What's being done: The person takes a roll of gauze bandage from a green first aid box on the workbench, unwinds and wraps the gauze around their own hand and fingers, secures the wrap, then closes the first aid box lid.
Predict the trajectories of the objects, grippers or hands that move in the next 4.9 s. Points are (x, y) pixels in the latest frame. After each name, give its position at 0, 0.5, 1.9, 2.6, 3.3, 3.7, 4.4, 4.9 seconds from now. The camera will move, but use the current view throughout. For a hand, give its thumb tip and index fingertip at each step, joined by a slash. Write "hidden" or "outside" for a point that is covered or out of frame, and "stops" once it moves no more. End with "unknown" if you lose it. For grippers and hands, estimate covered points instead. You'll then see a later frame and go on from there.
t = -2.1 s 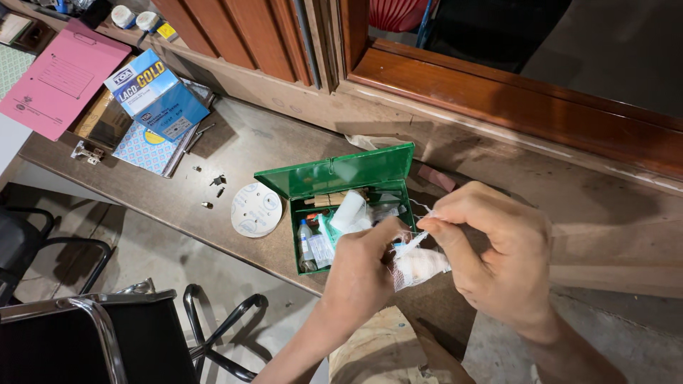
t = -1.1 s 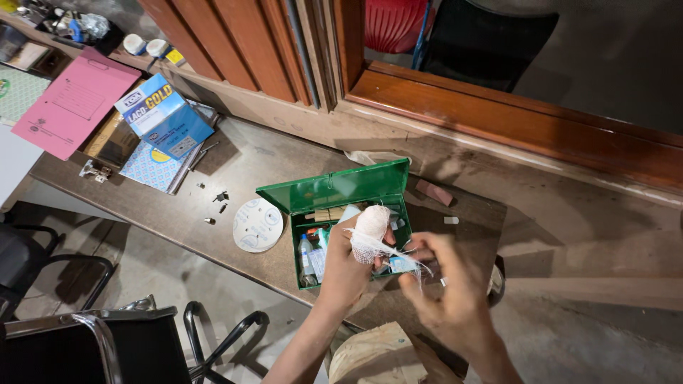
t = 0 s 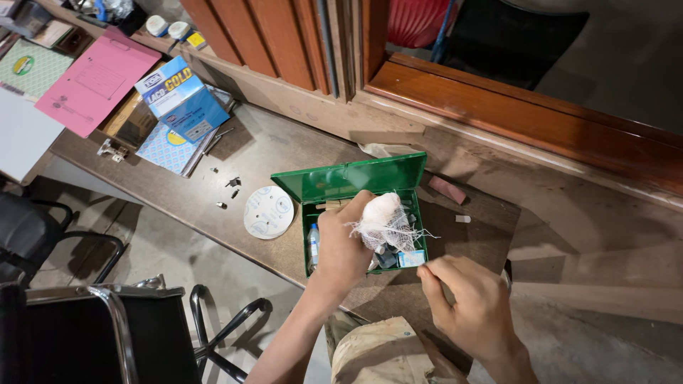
white gauze bandage strip: (382, 221) (416, 275) (421, 316) (440, 351) (432, 329) (412, 325) (430, 375) (408, 381)
left hand: (384, 219)/(381, 211) (433, 271)/(418, 236) (430, 308)/(416, 278) (415, 342)/(406, 327) (415, 325)/(394, 310) (400, 335)/(396, 336) (423, 376)/(415, 365) (413, 383)/(396, 360)
right hand: (427, 271)/(430, 271) (426, 254)/(427, 252) (441, 294)/(438, 292) (504, 299)/(520, 295) (425, 350)/(429, 329) (443, 346)/(446, 323) (457, 299)/(457, 286) (428, 354)/(438, 326)

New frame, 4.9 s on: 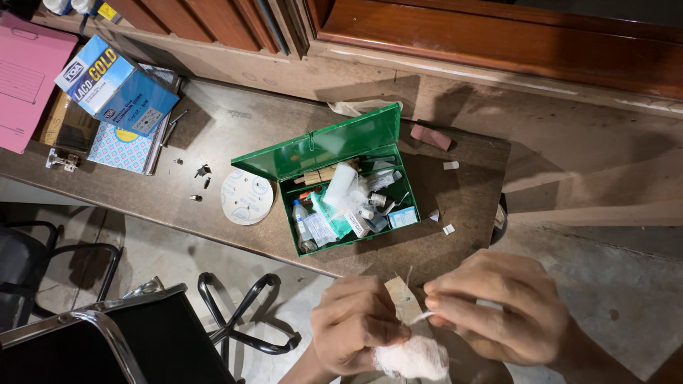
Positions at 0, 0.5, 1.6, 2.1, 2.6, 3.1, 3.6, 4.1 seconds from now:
white gauze bandage strip: (412, 356) (387, 354) (312, 300) (333, 301) (330, 310) (322, 292) (331, 296) (341, 287)
left hand: (418, 354)/(398, 334) (400, 334)/(383, 333) (321, 291)/(322, 276) (343, 288)/(327, 277) (337, 301)/(324, 283) (333, 292)/(322, 271) (346, 292)/(340, 268) (355, 280)/(334, 258)
right hand: (429, 326)/(434, 301) (408, 344)/(407, 328) (332, 312)/(336, 294) (348, 287)/(363, 301) (335, 313)/(340, 314) (332, 315)/(329, 299) (340, 304)/(339, 297) (356, 290)/(361, 288)

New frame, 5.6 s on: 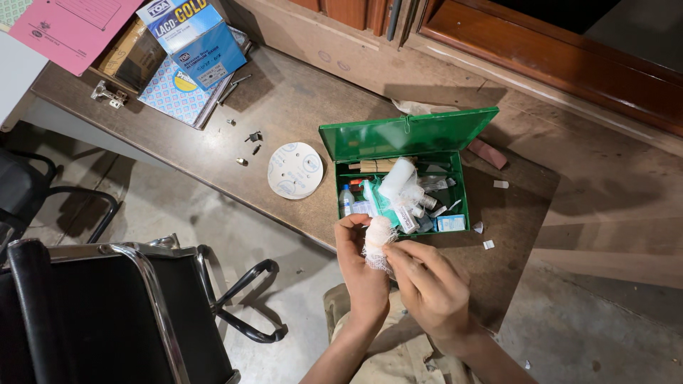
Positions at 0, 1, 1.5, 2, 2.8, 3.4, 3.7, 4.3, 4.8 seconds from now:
green first aid box: (401, 173) (401, 173) (401, 173) (401, 173) (406, 190) (400, 192) (401, 193) (402, 193) (409, 192)
white gauze bandage strip: (378, 242) (380, 268) (365, 269) (326, 288) (399, 287) (391, 275) (387, 269) (368, 265) (337, 245)
left hand: (386, 235)/(367, 221) (396, 261)/(379, 235) (374, 255)/(371, 230) (335, 270)/(333, 252) (407, 273)/(388, 251) (390, 260)/(381, 223) (393, 257)/(383, 223) (383, 260)/(365, 224) (354, 238)/(338, 205)
right hand: (394, 258)/(392, 247) (390, 276)/(382, 255) (382, 272)/(362, 249) (396, 226)/(398, 207) (421, 231)/(426, 213) (402, 246)/(403, 221) (396, 243)/(411, 224) (396, 227)/(402, 222) (411, 204)/(408, 206)

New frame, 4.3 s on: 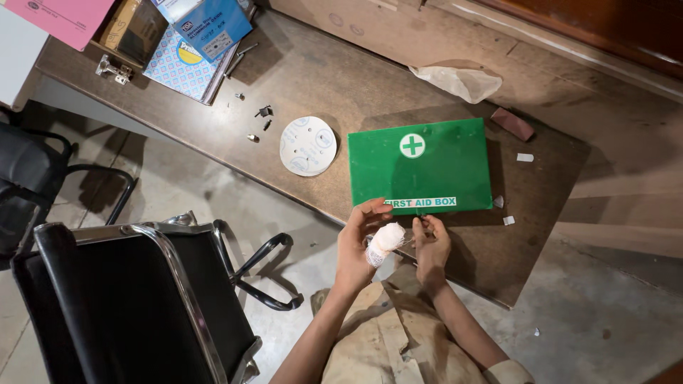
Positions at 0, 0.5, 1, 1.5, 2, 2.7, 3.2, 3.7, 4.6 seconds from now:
green first aid box: (419, 169) (427, 168) (420, 158) (431, 165) (425, 152) (428, 166) (431, 162) (433, 159) (419, 163)
white gauze bandage strip: (384, 243) (353, 224) (331, 222) (360, 226) (379, 178) (382, 200) (384, 213) (335, 218) (373, 239)
bunch of plaster packets: (377, 195) (377, 195) (377, 195) (377, 195) (377, 195) (398, 201) (405, 209) (394, 187) hidden
left hand: (400, 238)/(381, 201) (371, 216)/(354, 183) (340, 210)/(324, 191) (366, 215)/(340, 192) (387, 172)/(364, 139) (387, 185)/(379, 170) (395, 197)/(394, 190) (334, 199)/(342, 196) (386, 230)/(379, 219)
right hand: (412, 203)/(419, 198) (429, 181)/(426, 183) (406, 164)/(405, 153) (364, 184)/(362, 166) (388, 166)/(391, 167) (398, 199)/(392, 188) (390, 197)/(389, 193) (392, 173)/(393, 166) (392, 217)/(390, 207)

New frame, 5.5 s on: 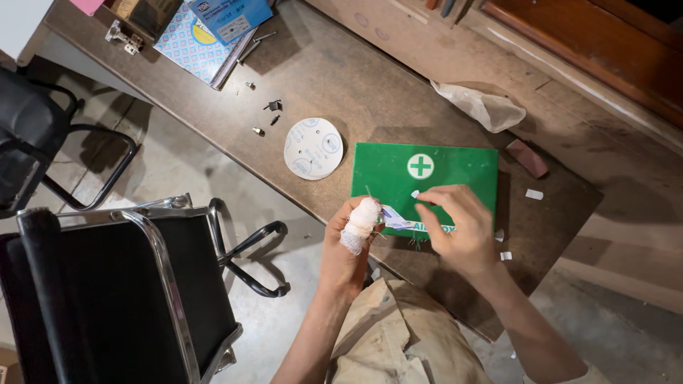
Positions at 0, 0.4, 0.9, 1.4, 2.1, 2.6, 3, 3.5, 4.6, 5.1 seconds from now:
white gauze bandage strip: (361, 224) (374, 232) (373, 235) (374, 232) (396, 254) (379, 255) (379, 256) (380, 261) (372, 274) (351, 275)
adhesive plaster: (394, 219) (402, 230) (419, 214) (396, 211) (404, 227) (406, 224) (400, 211) (397, 228) (401, 238) (396, 238)
white and blue plaster wrapper: (394, 219) (402, 229) (419, 214) (396, 212) (403, 228) (405, 225) (400, 207) (396, 229) (420, 228) (446, 177)
left hand: (369, 211)/(375, 206) (387, 222)/(391, 214) (393, 232)/(374, 184) (386, 219)/(390, 202) (408, 244)/(400, 216) (399, 249)/(399, 222) (396, 250)/(392, 225) (398, 258)/(393, 236) (387, 265)/(380, 241) (372, 262)/(365, 243)
right hand: (422, 207)/(423, 196) (406, 221)/(407, 215) (444, 210)/(441, 202) (428, 229)/(422, 219) (420, 226)/(425, 221) (407, 235)/(411, 219) (403, 231)/(402, 221) (416, 233)/(410, 225) (412, 240)/(409, 233) (448, 178)/(453, 183)

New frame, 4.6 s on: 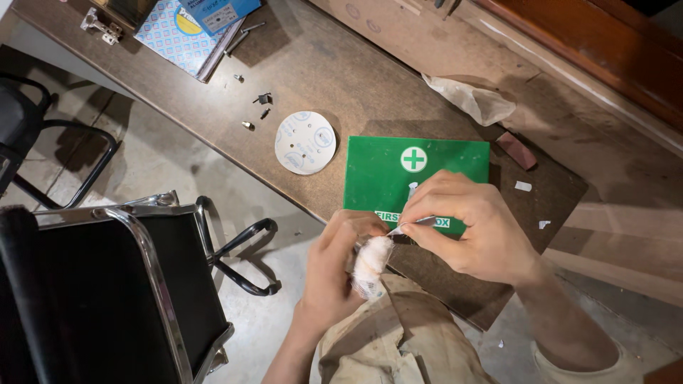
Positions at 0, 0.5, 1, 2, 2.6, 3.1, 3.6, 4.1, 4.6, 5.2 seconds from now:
white gauze bandage strip: (371, 266) (350, 267) (365, 257) (362, 267) (387, 264) (360, 249) (365, 243) (367, 243) (365, 242) (357, 242)
adhesive plaster: (399, 229) (395, 229) (394, 207) (407, 229) (400, 217) (415, 217) (389, 234) (367, 246) (366, 244) (363, 261)
white and blue plaster wrapper: (418, 219) (440, 169) (533, 227) hidden hidden hidden hidden hidden hidden hidden
white plaster backing tab: hidden hidden hidden (388, 233) (392, 207) (384, 213) (302, 191) stops
left hand: (386, 257)/(379, 232) (371, 254)/(363, 235) (382, 241)/(370, 227) (380, 252)/(375, 239) (397, 251)/(388, 219) (375, 234)/(373, 217) (381, 223)/(327, 176) (382, 228)/(332, 176) (380, 229)/(357, 217) (376, 244)/(346, 252)
right hand: (410, 231)/(407, 224) (441, 170)/(447, 175) (406, 225)/(415, 203) (432, 234)/(430, 209) (412, 224)/(403, 214) (442, 220)/(434, 211) (420, 243)/(410, 231) (400, 271)/(370, 253) (399, 267)/(367, 250) (391, 269)/(384, 246)

